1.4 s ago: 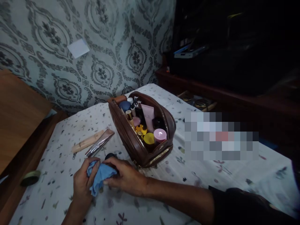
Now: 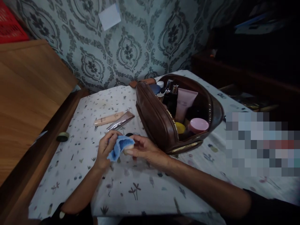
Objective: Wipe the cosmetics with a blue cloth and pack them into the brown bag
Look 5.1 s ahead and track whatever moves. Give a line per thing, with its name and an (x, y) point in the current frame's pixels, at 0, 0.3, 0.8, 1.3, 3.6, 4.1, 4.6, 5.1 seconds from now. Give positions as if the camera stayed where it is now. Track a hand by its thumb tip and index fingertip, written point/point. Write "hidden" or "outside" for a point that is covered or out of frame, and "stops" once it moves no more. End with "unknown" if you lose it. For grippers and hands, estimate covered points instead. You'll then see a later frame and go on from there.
blue cloth: (120, 148) (120, 152) (117, 161) (115, 154) hidden hidden hidden (115, 149)
small pale jar with yellow lid: (128, 148) (129, 149) (130, 151) (125, 173) (127, 155) (129, 154) (125, 136) (125, 136)
green jar with dark green lid: (63, 136) (63, 136) (63, 136) (63, 136) hidden hidden hidden (126, 138)
left hand: (117, 133)/(122, 137) (120, 138)/(124, 137) (123, 145)/(126, 145) (117, 142)/(121, 145) unknown
right hand: (126, 152)/(126, 146) (126, 156)/(126, 145) (126, 163)/(128, 147) (122, 195)/(122, 170) (134, 156)/(130, 150) (131, 153)/(130, 147) (128, 164)/(126, 146) (130, 149)/(127, 132)

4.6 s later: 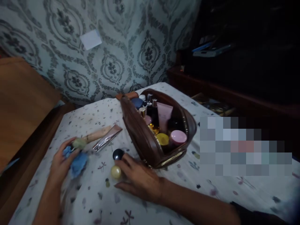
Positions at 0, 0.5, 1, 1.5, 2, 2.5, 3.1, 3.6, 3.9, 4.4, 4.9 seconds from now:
blue cloth: hidden (100, 174) (107, 173) (106, 169) (110, 169) (97, 198) (104, 183) (103, 208) (110, 212) (130, 223) (125, 183)
green jar with dark green lid: hidden (105, 162) (113, 158) (111, 160) (111, 176) (97, 194) (113, 182) (124, 196) hidden hidden hidden
right hand: (116, 188)/(114, 166) (118, 169)/(114, 151) (117, 163)/(123, 146) (116, 163)/(122, 147) (117, 178)/(114, 166) (114, 191)/(105, 179) (109, 192)/(116, 171) outside/(103, 160) outside/(108, 169) outside/(138, 185) (187, 134)/(186, 112)

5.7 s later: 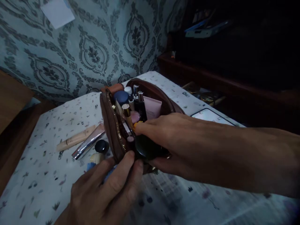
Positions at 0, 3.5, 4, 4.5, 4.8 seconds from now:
blue cloth: (92, 167) (87, 173) (85, 174) (84, 176) (83, 177)

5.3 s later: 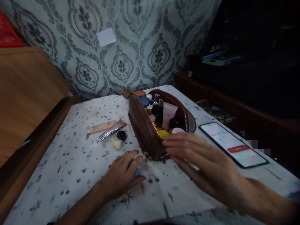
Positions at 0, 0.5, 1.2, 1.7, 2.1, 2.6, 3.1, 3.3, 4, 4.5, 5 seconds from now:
blue cloth: (137, 170) (113, 149) (119, 144) (113, 143) (117, 140) (116, 145) (116, 141) (116, 143) (112, 140) (114, 142) (109, 138)
small jar with black lid: (121, 136) (121, 136) (123, 139) (122, 141) (126, 139) (122, 145) (124, 138) (121, 140) (120, 143) stops
left hand: (144, 175)/(142, 158) (114, 143)/(117, 138) (125, 138)/(127, 135) (118, 133)/(119, 132) (119, 138)/(117, 128) (118, 136)/(121, 135) (124, 143)/(120, 128) (123, 142)/(121, 136) (115, 137)/(119, 139) (113, 132)/(119, 141) (113, 133)/(115, 135)
right hand: (173, 157)/(164, 156) (127, 156)/(121, 141) (124, 147)/(122, 129) (119, 146)/(118, 135) (120, 144)/(121, 135) (118, 151)/(117, 142) (122, 142)/(120, 139) (123, 139)/(119, 144) (114, 150)/(120, 144) (118, 150)/(118, 139) (117, 149)/(121, 140)

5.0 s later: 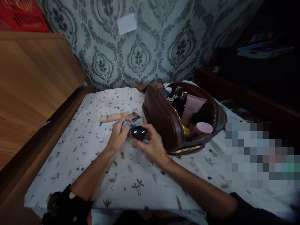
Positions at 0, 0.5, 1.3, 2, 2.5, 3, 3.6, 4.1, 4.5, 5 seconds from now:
blue cloth: (127, 126) (131, 132) (124, 137) (123, 133) (127, 133) (127, 135) (131, 131) (125, 129) (142, 118) hidden
small jar with black lid: (138, 133) (140, 131) (136, 133) (135, 132) (138, 134) (137, 135) (137, 132) (140, 134) (156, 133) (212, 88)
left hand: (131, 121)/(132, 124) (141, 135)/(140, 126) (132, 124)/(134, 129) (133, 137)/(136, 126) (136, 140)/(138, 125) (135, 140)/(137, 128) (137, 131)/(138, 126) (129, 125)/(131, 122) (149, 106)/(152, 113) (166, 99)/(175, 101)
right hand: (133, 137)/(137, 129) (138, 138)/(138, 129) (133, 139)/(136, 129) (133, 137)/(135, 129) (140, 125)/(136, 135) (138, 126)/(135, 136) (140, 130)/(138, 132) (136, 148)/(135, 130) (150, 147)/(151, 120) (205, 91)/(212, 83)

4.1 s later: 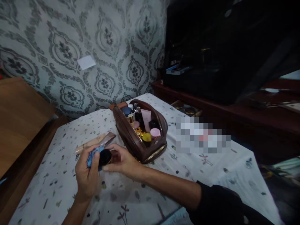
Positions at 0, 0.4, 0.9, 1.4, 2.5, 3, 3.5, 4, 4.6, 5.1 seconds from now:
blue cloth: (94, 156) (100, 144) hidden hidden hidden (103, 151) (106, 165) (98, 172) (95, 172) (96, 174)
small pale jar with yellow lid: hidden hidden (110, 160) (110, 160) (110, 160) (110, 160) (108, 165) (106, 169) (102, 161) (100, 165)
small jar with black lid: (107, 157) (111, 154) (143, 107) hidden hidden hidden hidden hidden hidden hidden
left hand: (96, 151)/(99, 147) (102, 133)/(110, 136) (124, 118)/(133, 117) (122, 120)/(128, 122) (121, 120)/(130, 118) (106, 141)/(109, 137) (107, 160)/(110, 155) (99, 156)/(98, 166) (96, 160)/(101, 154) (105, 169)/(100, 163)
right hand: (101, 173)/(104, 154) (109, 168)/(104, 145) (139, 111)/(143, 104) (135, 123)/(131, 114) (135, 112)/(136, 117) (119, 173)/(116, 176) (110, 168)/(108, 160) (105, 177)/(103, 167) (99, 165)/(106, 158) (98, 169)/(102, 165)

